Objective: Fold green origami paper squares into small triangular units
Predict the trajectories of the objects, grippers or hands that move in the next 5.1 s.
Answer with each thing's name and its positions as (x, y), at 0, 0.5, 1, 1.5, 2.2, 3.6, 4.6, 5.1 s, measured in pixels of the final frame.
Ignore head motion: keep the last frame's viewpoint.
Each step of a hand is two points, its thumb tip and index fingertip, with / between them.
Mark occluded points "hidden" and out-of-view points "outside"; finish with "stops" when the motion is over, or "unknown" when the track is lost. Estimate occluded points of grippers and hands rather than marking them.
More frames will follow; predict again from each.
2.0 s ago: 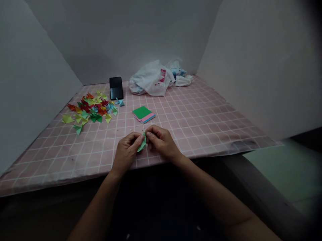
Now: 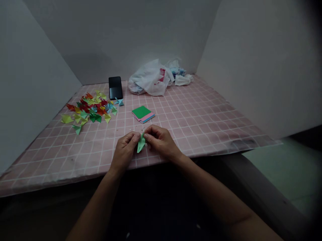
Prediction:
left hand: (141, 134)/(141, 143) (141, 135)/(142, 142) (141, 135)/(142, 142) (141, 135)/(142, 143) (141, 135)/(142, 143) (145, 139)/(144, 144) (140, 136)/(141, 143) (142, 137)/(142, 143)

